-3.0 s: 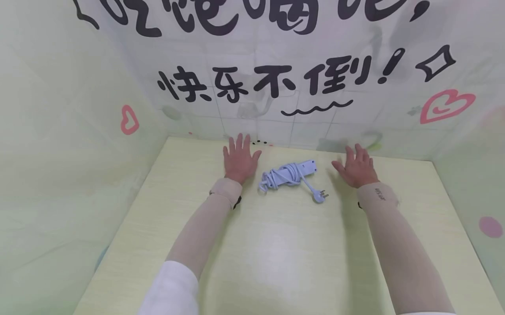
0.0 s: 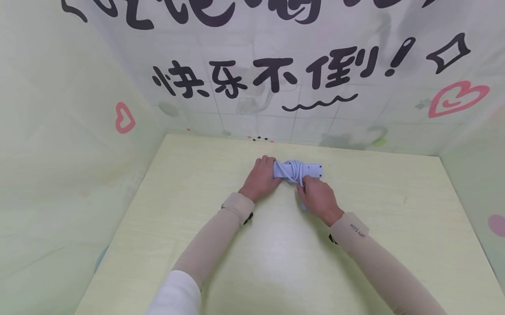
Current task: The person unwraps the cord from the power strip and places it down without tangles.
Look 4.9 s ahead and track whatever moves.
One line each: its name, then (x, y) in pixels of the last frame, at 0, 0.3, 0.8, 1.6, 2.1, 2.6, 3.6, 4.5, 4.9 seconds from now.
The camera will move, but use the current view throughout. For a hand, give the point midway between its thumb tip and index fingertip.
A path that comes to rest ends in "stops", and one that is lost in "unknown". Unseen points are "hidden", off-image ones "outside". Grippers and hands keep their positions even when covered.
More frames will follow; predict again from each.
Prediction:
white power strip with cord: (294, 171) (293, 171) (295, 165) (297, 164) (295, 158) (296, 158) (301, 170) (290, 158) (291, 158)
left hand: (271, 168) (270, 169) (269, 163) (271, 159) (268, 156) (270, 158) (274, 166) (265, 157) (266, 157)
right hand: (294, 189) (297, 187) (309, 165) (327, 157) (317, 181) (302, 192) (337, 131) (348, 176) (344, 181)

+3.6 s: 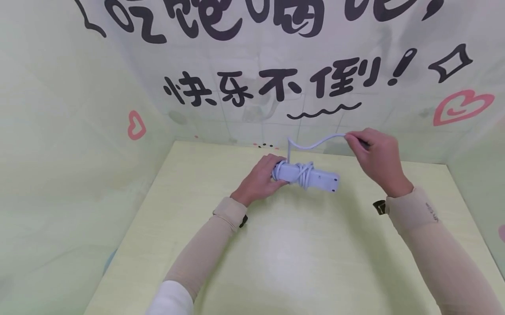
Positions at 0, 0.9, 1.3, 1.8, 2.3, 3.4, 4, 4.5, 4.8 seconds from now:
white power strip with cord: (305, 176) (295, 164) (295, 164) (296, 164) (297, 163) (299, 162) (300, 166) (308, 176) (308, 172)
left hand: (279, 171) (270, 162) (271, 163) (271, 162) (272, 161) (274, 160) (274, 164) (282, 170) (281, 167)
right hand: (340, 138) (353, 182) (349, 187) (344, 187) (337, 179) (281, 197) (306, 172) (328, 148) (332, 161)

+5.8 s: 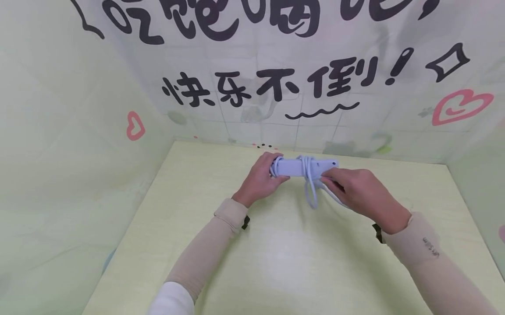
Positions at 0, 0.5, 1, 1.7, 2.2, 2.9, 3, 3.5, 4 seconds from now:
white power strip with cord: (305, 167) (298, 164) (286, 156) (291, 163) (291, 161) (291, 163) (291, 163) (297, 167) (299, 164)
left hand: (277, 166) (272, 164) (261, 158) (266, 163) (266, 162) (267, 163) (267, 164) (271, 166) (271, 162)
right hand: (316, 183) (331, 175) (367, 165) (351, 183) (330, 177) (304, 173) (307, 169) (319, 154) (327, 161)

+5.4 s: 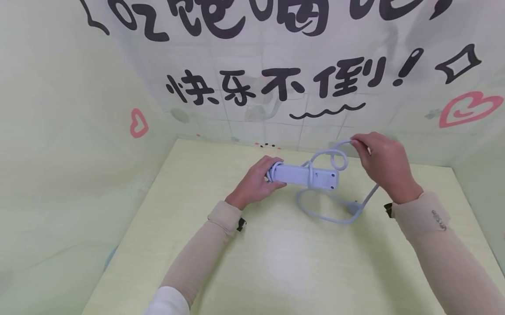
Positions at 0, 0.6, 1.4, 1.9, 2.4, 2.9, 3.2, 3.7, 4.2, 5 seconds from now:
white power strip with cord: (304, 176) (279, 153) (289, 162) (293, 158) (292, 158) (295, 167) (297, 165) (293, 149) (296, 152) (313, 167)
left hand: (277, 172) (256, 156) (264, 162) (267, 159) (266, 159) (269, 165) (271, 163) (266, 152) (268, 153) (284, 160)
right hand: (345, 142) (370, 169) (360, 181) (308, 173) (293, 181) (319, 153) (335, 152) (316, 206) (323, 194) (317, 170)

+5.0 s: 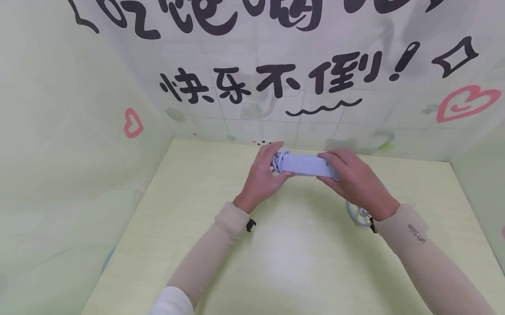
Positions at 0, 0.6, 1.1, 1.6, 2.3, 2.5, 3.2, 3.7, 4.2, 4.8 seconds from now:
white power strip with cord: (309, 165) (313, 161) (316, 168) (314, 179) (323, 178) (329, 172) (339, 154) (333, 180) (355, 161) (373, 172)
left hand: (281, 158) (299, 172) (299, 186) (285, 177) (265, 153) (264, 156) (273, 181) (253, 151) (237, 153) (227, 166)
right hand: (313, 168) (317, 164) (317, 172) (318, 180) (330, 181) (334, 175) (343, 158) (336, 182) (358, 166) (375, 177)

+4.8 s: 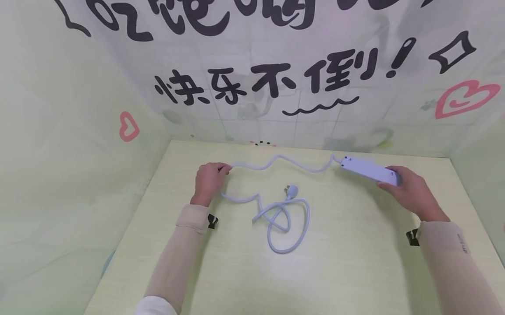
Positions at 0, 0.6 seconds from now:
white power strip with cord: (371, 171) (358, 178)
left hand: (224, 167) (233, 178)
right hand: (373, 176) (361, 184)

